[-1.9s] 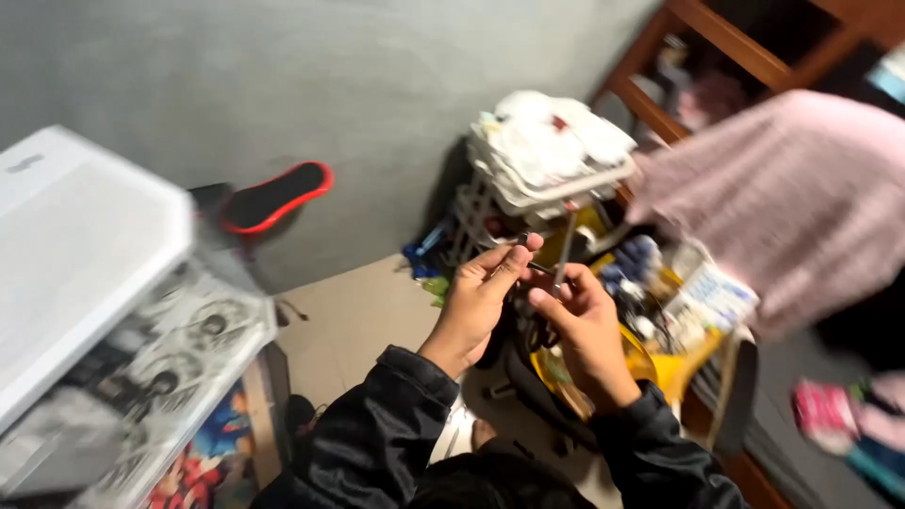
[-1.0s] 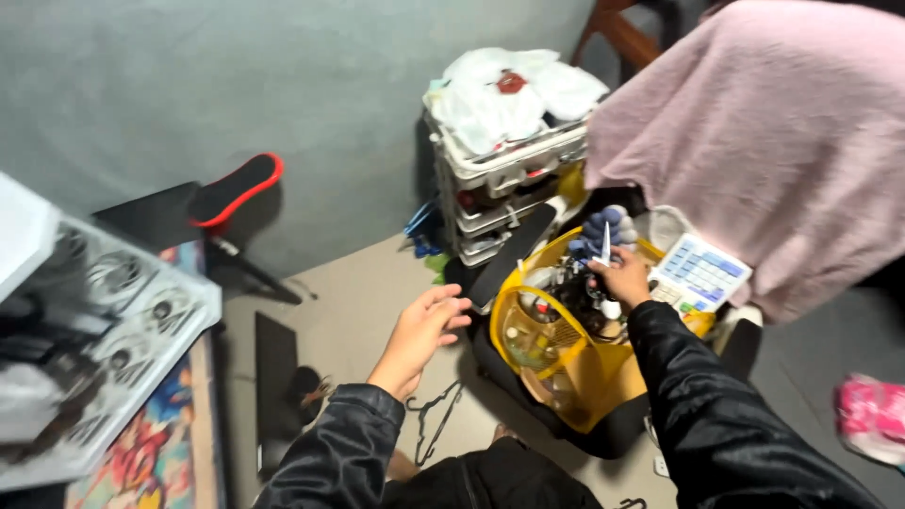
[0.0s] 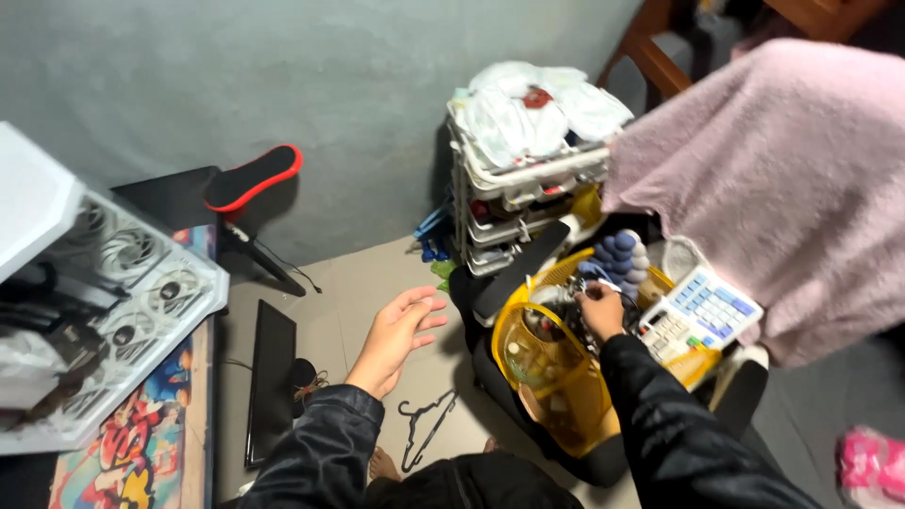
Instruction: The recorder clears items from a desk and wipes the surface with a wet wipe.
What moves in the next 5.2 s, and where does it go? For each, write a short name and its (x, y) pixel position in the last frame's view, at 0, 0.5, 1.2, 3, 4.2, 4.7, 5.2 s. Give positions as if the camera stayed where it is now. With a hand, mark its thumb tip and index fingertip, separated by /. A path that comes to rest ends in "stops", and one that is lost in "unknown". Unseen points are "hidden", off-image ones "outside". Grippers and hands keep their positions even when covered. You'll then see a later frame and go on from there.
white PC case: (85, 290) (85, 290) outside (185, 270) (385, 283) (410, 298) (397, 294)
left hand: (425, 302)/(436, 291) (289, 278)/(309, 268) outside outside (246, 364)/(264, 352) (305, 351)/(306, 343) (301, 332)/(304, 324)
right hand: (576, 294)/(585, 289) (412, 266)/(410, 259) (120, 195)/(124, 202) (311, 157)/(313, 141) (452, 199)/(446, 210) (437, 228)/(433, 235) (438, 235)/(435, 242)

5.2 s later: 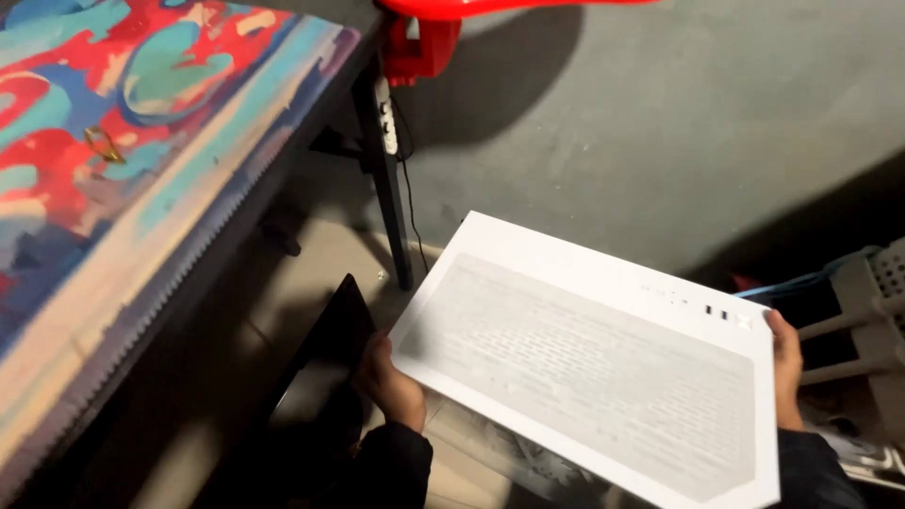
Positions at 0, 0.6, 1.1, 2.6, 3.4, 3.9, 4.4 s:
white PC case: (587, 368) (567, 351) (570, 340) (499, 294) stops
small gold trinket: (103, 144) (103, 144) (103, 144) (103, 144) outside hidden hidden
left hand: (383, 343)/(397, 326) (390, 329)/(404, 311) (394, 332)/(411, 316) (348, 382)/(341, 361) (58, 381)/outside (136, 411)/(92, 347) outside
right hand: (777, 317)/(749, 325) (725, 312)/(698, 310) (711, 310)/(690, 310) (527, 287)/(527, 269) (115, 118)/(150, 109) (108, 119)/(105, 110) (322, 207)/(328, 202)

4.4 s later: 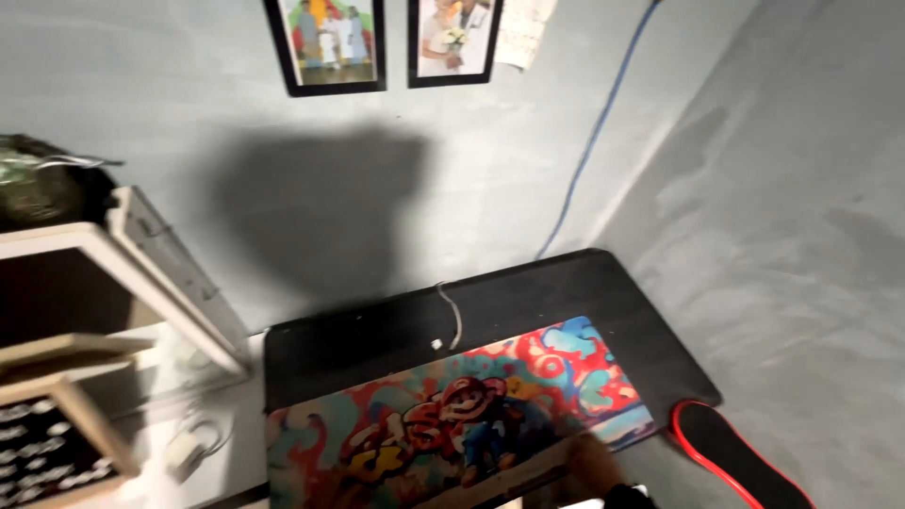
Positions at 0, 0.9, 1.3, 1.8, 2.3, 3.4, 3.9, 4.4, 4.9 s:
colorful Mario desk mat: (460, 417) (456, 449) (472, 372) (481, 332) (543, 312) (542, 201) (438, 385) (455, 434) (458, 457)
small gold trinket: hidden hidden (659, 286) (586, 338) hidden hidden hidden hidden hidden
left hand: outside/(375, 489) (272, 500)/(253, 505) (309, 315)/(319, 306) (507, 223)/(496, 221) (604, 226)/(593, 220) unknown
right hand: (573, 453)/(575, 449) (610, 407)/(610, 401) (658, 299)/(658, 299) (593, 343)/(587, 343) (604, 273)/(589, 249) (540, 362)/(519, 370) (613, 358)/(614, 350) (626, 378)/(645, 380) (622, 387)/(622, 381)

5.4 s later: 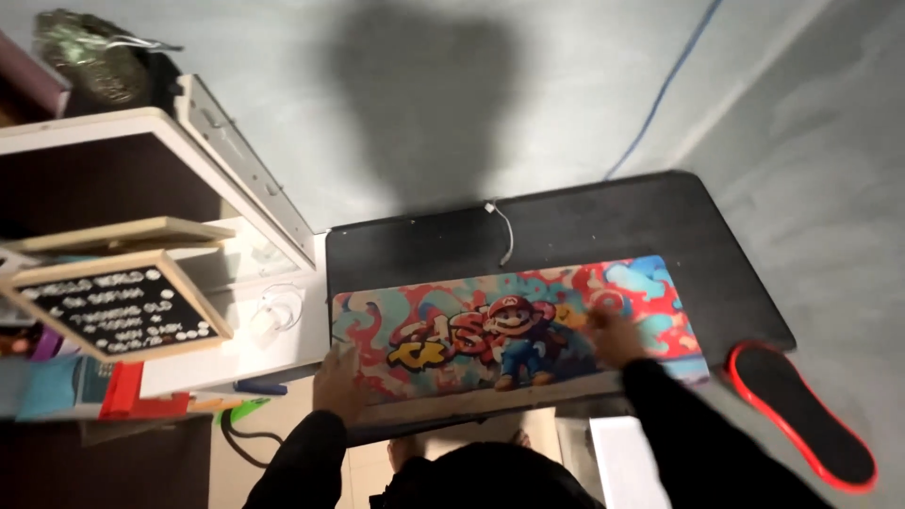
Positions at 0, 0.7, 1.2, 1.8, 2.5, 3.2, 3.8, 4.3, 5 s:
left hand: (368, 385)/(350, 348) (412, 418)/(376, 362) (414, 397)/(377, 356) (435, 326)/(409, 296) (435, 322)/(410, 293) (433, 331)/(418, 300) (438, 328)/(411, 297) (425, 326)/(413, 294) (405, 335)/(386, 302)
right hand: (589, 327)/(592, 322) (440, 409)/(433, 377) (583, 304)/(591, 279) (507, 328)/(505, 301) (482, 354)/(494, 324) (627, 301)/(665, 288) (586, 287)/(619, 271) (431, 320)/(454, 295) (524, 337)/(563, 314)

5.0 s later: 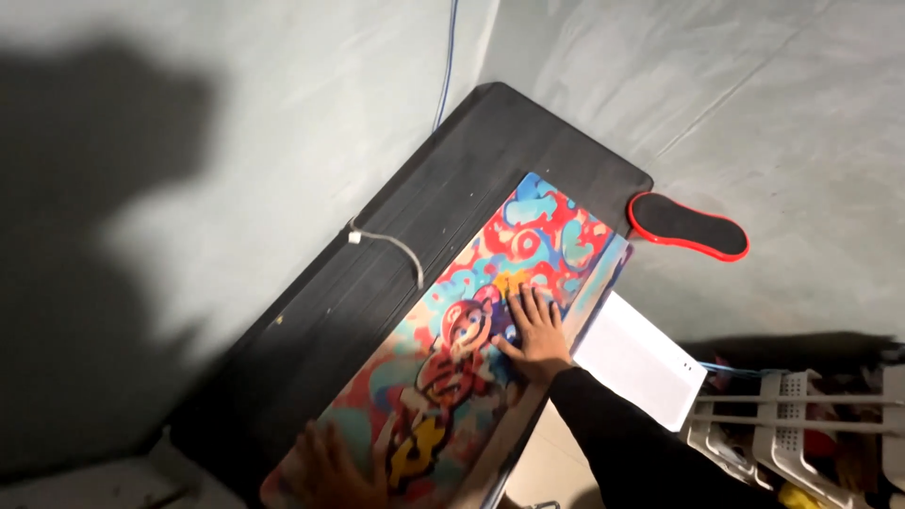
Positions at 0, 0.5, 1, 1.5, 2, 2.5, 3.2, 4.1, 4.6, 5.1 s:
colorful Mario desk mat: (464, 346) (464, 346) (464, 346) (464, 346) (464, 346) (464, 346) (464, 346) (450, 335) (513, 333) (525, 285)
right hand: (495, 341)/(513, 292) (533, 229)/(548, 191) (502, 247)/(524, 219) (379, 433)/(372, 391) (473, 270)/(475, 231) (509, 193)/(529, 162) (397, 432)/(403, 385) (463, 483)/(465, 486) (525, 469)/(518, 439) (607, 314)/(616, 289)

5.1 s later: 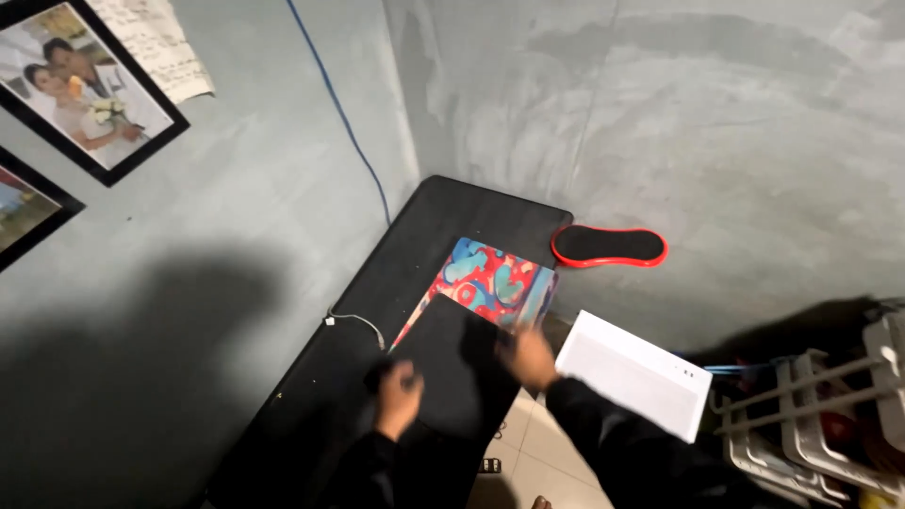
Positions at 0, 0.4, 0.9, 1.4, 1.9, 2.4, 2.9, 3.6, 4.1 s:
colorful Mario desk mat: (460, 346) (462, 340) (459, 319) (463, 297) (469, 290) (391, 299) (390, 421) (389, 368) (472, 356)
left hand: (419, 379)/(408, 366) (419, 404)/(408, 410) (425, 349)/(422, 349) (450, 305)/(432, 312) (477, 311)/(458, 325) (383, 312)/(426, 298) (355, 444)/(374, 440) (399, 421)/(368, 412) (464, 423)/(446, 409)
right hand: (496, 352)/(499, 329) (461, 438)/(456, 408) (490, 328)/(487, 306) (475, 327)/(471, 307) (510, 294)/(521, 280) (464, 314)/(449, 300) (447, 481)/(420, 464) outside outside/(587, 500)

